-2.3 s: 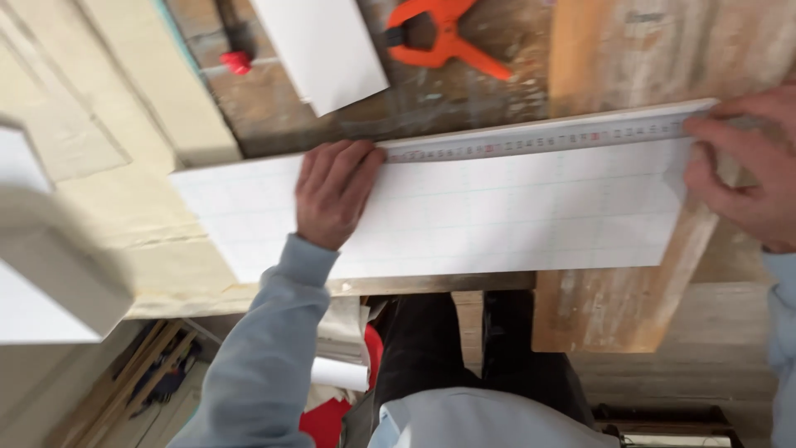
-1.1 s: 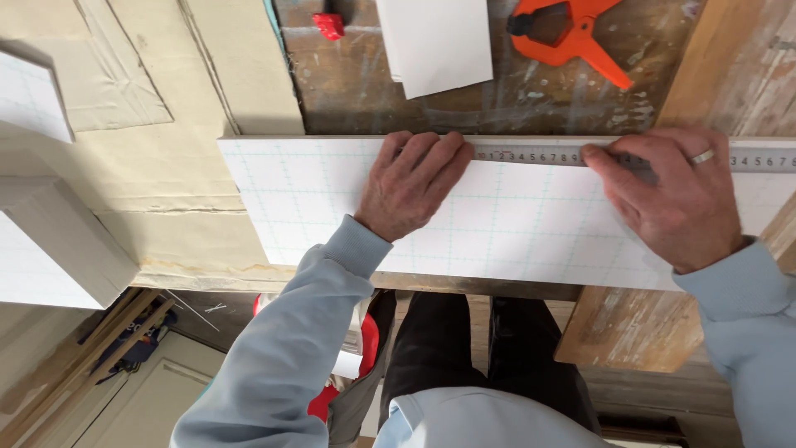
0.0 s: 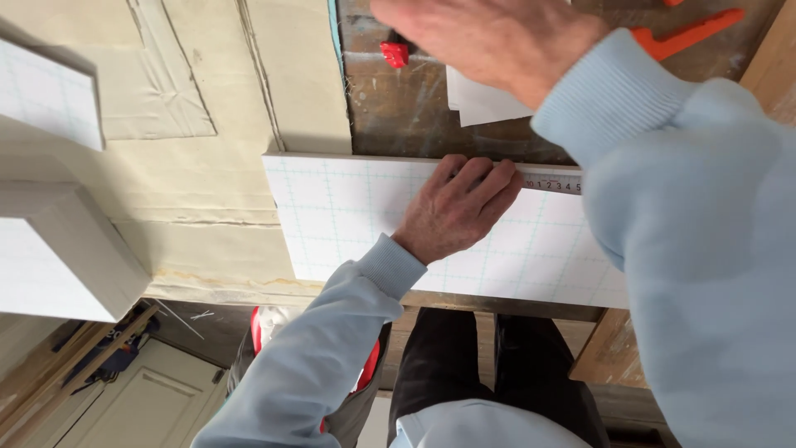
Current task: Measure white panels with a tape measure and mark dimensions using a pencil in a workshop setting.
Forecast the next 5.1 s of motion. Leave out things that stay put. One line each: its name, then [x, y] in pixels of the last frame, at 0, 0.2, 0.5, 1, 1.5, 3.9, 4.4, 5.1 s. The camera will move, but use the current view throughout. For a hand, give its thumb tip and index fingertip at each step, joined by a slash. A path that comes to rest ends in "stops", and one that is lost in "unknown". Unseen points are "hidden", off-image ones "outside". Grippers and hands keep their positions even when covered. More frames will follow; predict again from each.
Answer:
tape measure with blue case: [553, 184] [561, 181] [586, 184] [545, 184] [541, 184] [772, 217] [792, 224] [679, 344]
black pencil with red topper: [372, 44] [366, 47] [624, 118] [661, 183] [648, 190] hidden hidden outside
left hand: [501, 196]/[514, 176] [505, 194]/[517, 173] [504, 188]/[514, 171] [508, 189]/[517, 172] [506, 191]/[516, 175] [512, 189]/[531, 175] [515, 199]/[534, 193] [456, 293]/[470, 296]

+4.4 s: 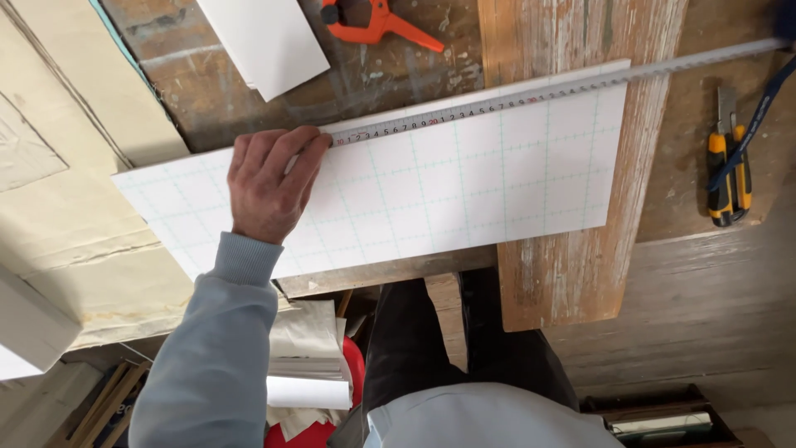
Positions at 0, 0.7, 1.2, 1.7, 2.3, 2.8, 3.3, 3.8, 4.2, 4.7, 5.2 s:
tape measure with blue case: [547, 96] [543, 245] [552, 244] [560, 195] [563, 193] [562, 202] [529, 188] [519, 204] [501, 208] stops
black pencil with red topper: hidden [758, 255] [751, 241] [756, 188] [744, 197] [716, 202] [700, 172] [648, 204] stops
yellow and black utility knife: [728, 162] [728, 162] [709, 149] [738, 89] hidden hidden hidden hidden hidden hidden hidden
left hand: [322, 152]/[325, 139] [329, 260]/[332, 257] [349, 269]/[358, 257] [335, 237]/[343, 225] [341, 243]/[344, 231] stops

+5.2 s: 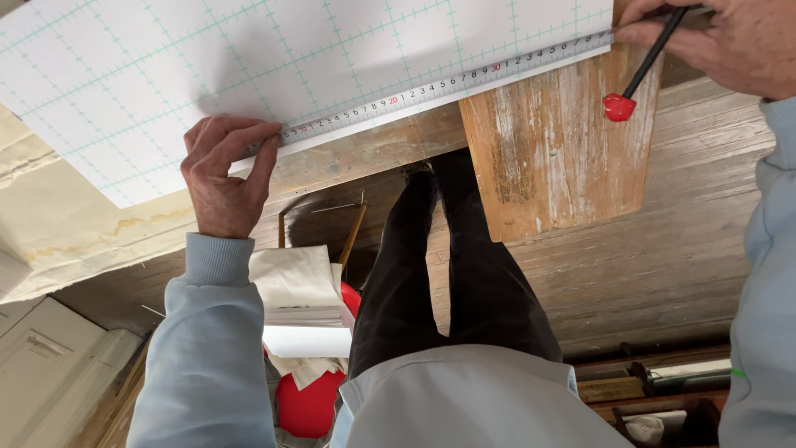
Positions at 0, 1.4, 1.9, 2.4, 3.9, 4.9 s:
tape measure with blue case: [454, 82] [427, 79] [478, 72] [483, 65] [420, 94] [378, 110]
black pencil with red topper: [650, 59] hidden [680, 42] [695, 33] [431, 166] [399, 192]
left hand: [274, 139]/[275, 130] [309, 124]/[292, 125] [309, 132]/[296, 137] [300, 135]/[287, 142] [302, 132]/[294, 134] [295, 127]/[287, 131]

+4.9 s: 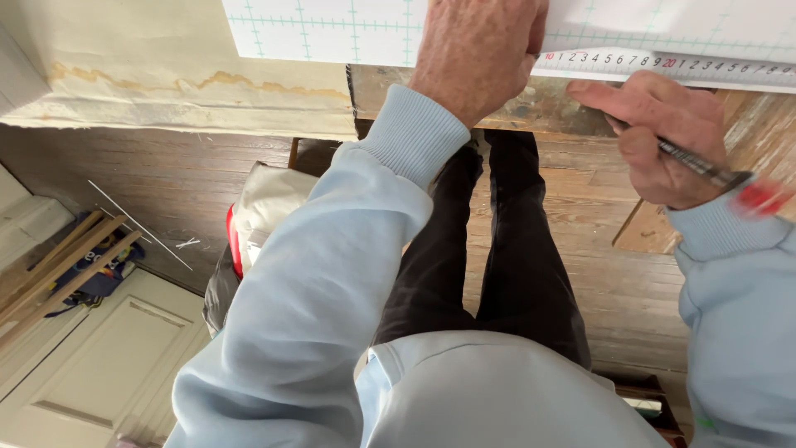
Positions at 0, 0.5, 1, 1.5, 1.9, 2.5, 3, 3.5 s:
tape measure with blue case: [665, 63] [741, 74] stops
black pencil with red topper: [690, 159] [643, 120] [629, 117] stops
right hand: [608, 130]/[582, 93] [563, 89]/[584, 84] stops

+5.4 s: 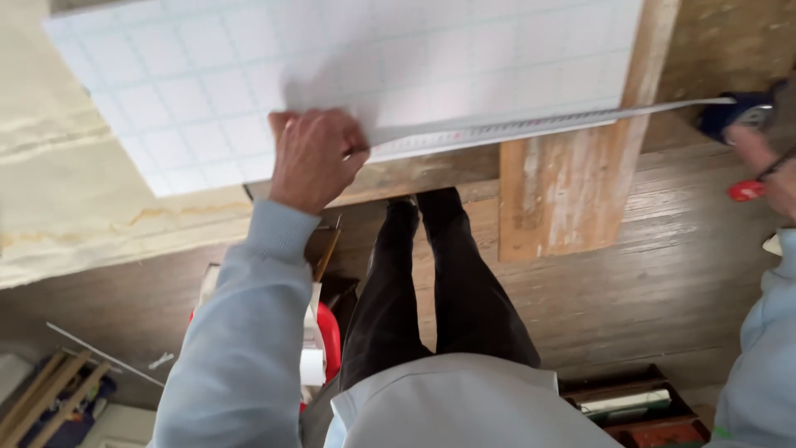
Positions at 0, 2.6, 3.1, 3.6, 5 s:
tape measure with blue case: [553, 122] [549, 65] [474, 81] [548, 74] [475, 77]
black pencil with red topper: hidden hidden hidden [712, 168] [460, 119]
left hand: [359, 147]/[358, 154] [353, 97]/[346, 92] [359, 103]/[347, 99] [364, 105]/[352, 102] [366, 93]/[351, 89]

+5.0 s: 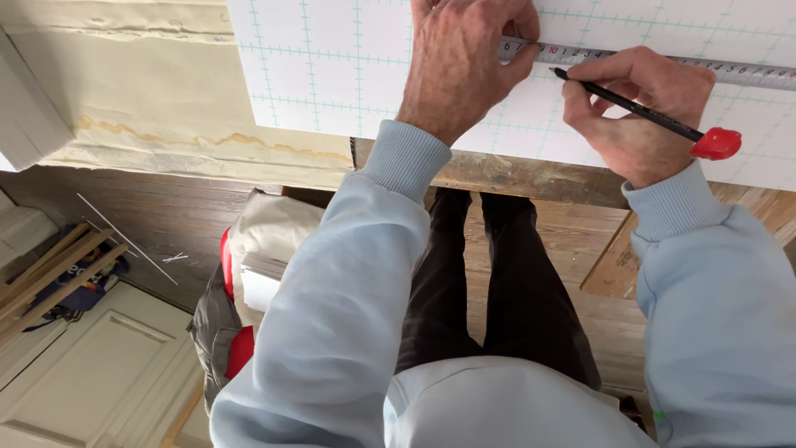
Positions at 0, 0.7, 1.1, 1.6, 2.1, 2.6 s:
tape measure with blue case: [696, 67] [714, 68] [718, 66] [714, 68] [716, 73] outside
black pencil with red topper: [644, 112] [639, 106] [637, 103] [637, 104] [637, 108] outside
left hand: [535, 46]/[524, 36] [533, 45]/[520, 37] [532, 45]/[520, 39] [531, 47]/[518, 39] [531, 50]/[519, 42] [535, 64]/[525, 53]
right hand: [570, 82]/[586, 75] [566, 80]/[582, 72] [566, 79]/[581, 71] [565, 82]/[580, 74] [565, 88]/[580, 78] outside

